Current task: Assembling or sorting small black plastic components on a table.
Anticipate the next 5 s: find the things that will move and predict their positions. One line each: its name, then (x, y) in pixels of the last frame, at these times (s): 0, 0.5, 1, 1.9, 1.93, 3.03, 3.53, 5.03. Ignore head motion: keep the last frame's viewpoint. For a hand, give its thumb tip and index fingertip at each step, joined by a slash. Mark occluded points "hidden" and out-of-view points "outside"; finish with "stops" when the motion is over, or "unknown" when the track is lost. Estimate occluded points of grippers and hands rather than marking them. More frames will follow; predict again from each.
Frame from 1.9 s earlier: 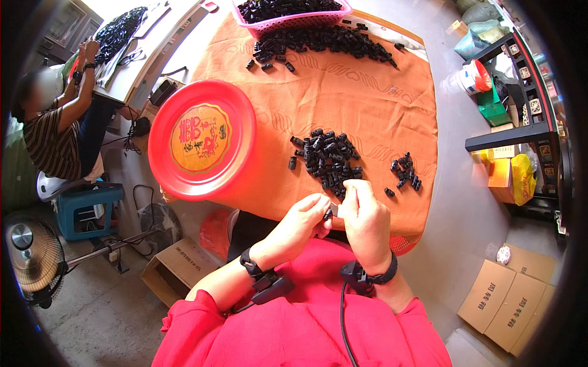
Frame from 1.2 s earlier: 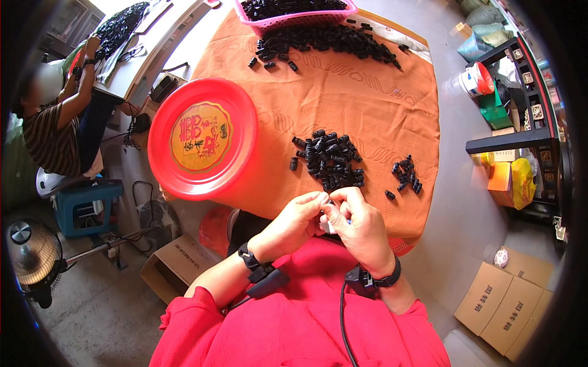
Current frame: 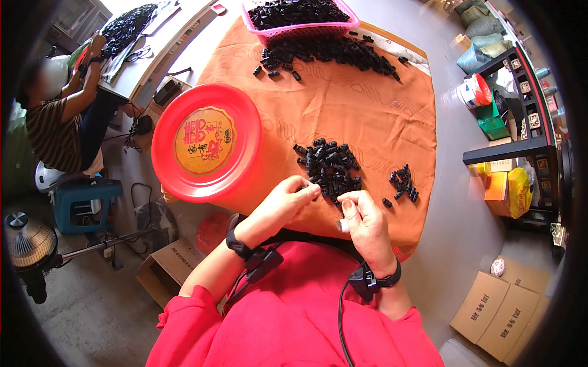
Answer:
small metal trimming blade: (345, 225) (335, 241) (335, 242) (338, 244) (338, 244) (333, 244) (335, 241) (334, 227)
small black plastic connector: (312, 186) (331, 210) (332, 210) (334, 211) (334, 211) (328, 212) (330, 219) (331, 218)
left hand: (314, 185)/(304, 188) (328, 198)/(338, 211) (327, 202)/(336, 210) (322, 203)/(328, 211) (322, 203)/(327, 211) (324, 202)/(336, 212) (325, 204)/(336, 214) (325, 204)/(330, 215)
right hand: (344, 203)/(343, 200) (329, 224)/(335, 198) (331, 224)/(339, 197) (339, 221)/(344, 212) (337, 222)/(343, 213) (326, 225)/(334, 202) (337, 214)/(336, 212) (346, 204)/(346, 203)

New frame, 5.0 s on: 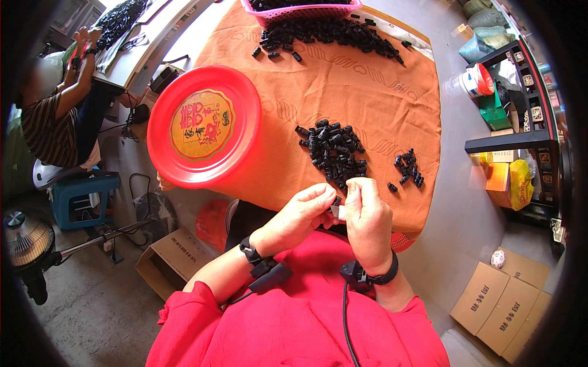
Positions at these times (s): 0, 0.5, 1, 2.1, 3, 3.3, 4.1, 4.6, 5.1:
small metal trimming blade: (338, 212) (338, 211) (339, 210) (331, 225) (371, 199) (374, 198) (390, 193) (375, 197) (356, 239)
small black plastic connector: (335, 202) (337, 201) (336, 200) (332, 198) (228, 126) (230, 129) (236, 139) stops
left hand: (329, 188)/(335, 199) (331, 190)/(335, 201) (329, 189)/(333, 199) (327, 189)/(331, 199) (237, 134)/(236, 120) (256, 135)/(262, 122) (349, 201)/(366, 186) (340, 193)/(351, 181) (338, 209)/(347, 203)
right hand: (350, 188)/(350, 187) (351, 187)/(351, 186) (353, 187)/(353, 183) (331, 200)/(336, 196) (384, 180)/(370, 183) (387, 182)/(374, 182) (403, 183)/(390, 181) (388, 183)/(375, 181) (364, 216)/(357, 209)

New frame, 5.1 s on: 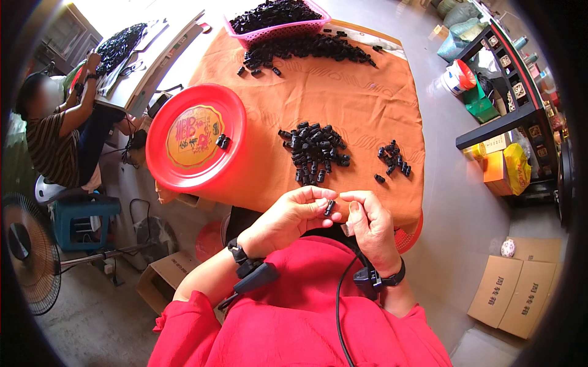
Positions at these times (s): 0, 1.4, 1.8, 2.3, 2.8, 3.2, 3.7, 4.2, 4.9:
small metal trimming blade: (347, 228) (332, 249) (331, 250) (330, 249) (329, 232) stops
small black plastic connector: (329, 208) (328, 217) stops
left hand: (325, 199)/(335, 195) (317, 209)/(331, 215) (317, 209)/(330, 215) (316, 211)/(329, 213) (319, 211)/(330, 215) (319, 213)/(329, 216) stops
right hand: (352, 204)/(344, 199) (326, 231)/(327, 204) (324, 231)/(327, 204) (325, 232)/(326, 204) (336, 210)/(337, 194) (337, 209)/(339, 192) (336, 210)/(337, 195) stops

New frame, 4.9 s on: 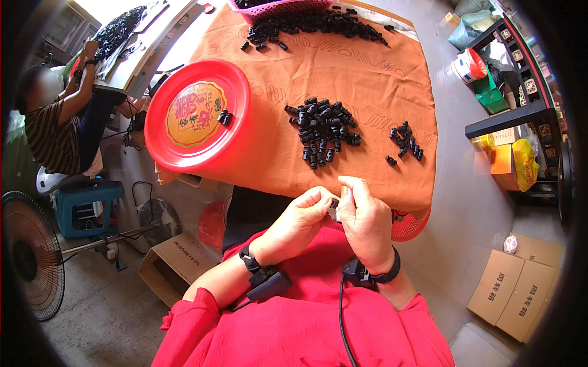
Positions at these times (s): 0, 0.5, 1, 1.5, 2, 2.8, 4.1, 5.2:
small metal trimming blade: (334, 214) (348, 207) (346, 207) (350, 206) (347, 218) (341, 227) (334, 235) (328, 207)
small black plastic connector: (334, 204) (331, 204) (311, 181) hidden hidden hidden hidden hidden
small black plastic connector: hidden hidden hidden (308, 158) (328, 187) (336, 196) (331, 200) (326, 195)
left hand: (328, 199)/(335, 202) (328, 193)/(338, 201) (302, 166)/(316, 172) (310, 154)/(297, 148) (321, 179)/(327, 190) (324, 182)/(333, 192) (324, 188)/(340, 200) (318, 183)/(326, 198)
right hand: (344, 193)/(345, 180) (359, 185)/(359, 173) (354, 185)/(351, 177) (357, 183)/(354, 178) (352, 191)/(348, 179) (341, 204)/(341, 195) (329, 215)/(335, 189) (338, 184)/(338, 169)

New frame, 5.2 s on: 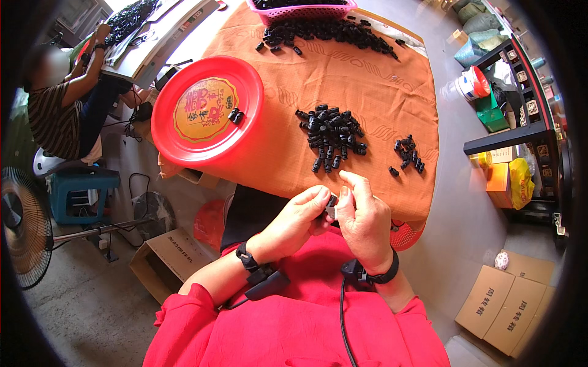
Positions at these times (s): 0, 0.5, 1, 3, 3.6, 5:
small metal trimming blade: (333, 212) (333, 213) (331, 214) (362, 208) (337, 233) (337, 220)
left hand: (324, 188)/(331, 203) (325, 191)/(332, 205) (329, 191)/(332, 206) (329, 201)/(335, 215) stops
right hand: (344, 191)/(345, 176) (344, 193)/(344, 179) (343, 193)/(344, 180) (377, 187)/(375, 175) (339, 208)/(343, 203) (350, 198)/(352, 191)

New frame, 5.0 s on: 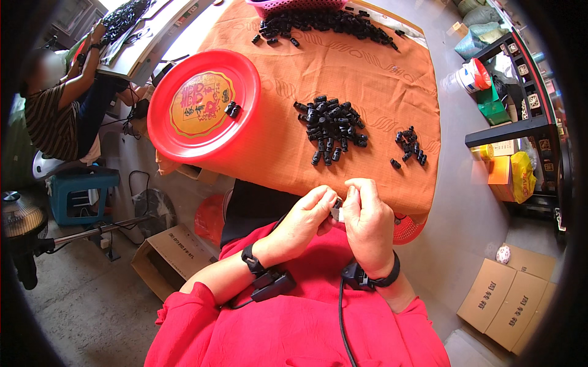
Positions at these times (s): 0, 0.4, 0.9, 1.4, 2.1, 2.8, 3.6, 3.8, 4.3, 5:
small metal trimming blade: (337, 214) (359, 203) (348, 219) (351, 212) (364, 186) (359, 182) (362, 182) (362, 176) stops
small black plastic connector: (336, 203) (334, 210) (337, 207) (341, 186) hidden hidden hidden hidden hidden hidden
small black plastic connector: hidden hidden hidden hidden hidden (337, 154) (354, 145) stops
left hand: (333, 193)/(336, 206) (333, 196)/(339, 212) (337, 193)/(342, 206) (339, 175)/(345, 188) (318, 160)/(306, 161) (331, 153)/(326, 161) (337, 143)/(345, 145) (341, 139)/(348, 140) (334, 129)/(344, 136) (333, 127)/(339, 134)
right hand: (350, 191)/(353, 184) (374, 182)/(372, 174) (349, 194)/(350, 191) (348, 183)/(347, 183) (363, 162)/(358, 165) (356, 156)/(348, 145) (358, 153)/(359, 138) (358, 150)/(357, 139) (358, 144)/(353, 132) (358, 144)/(355, 136)

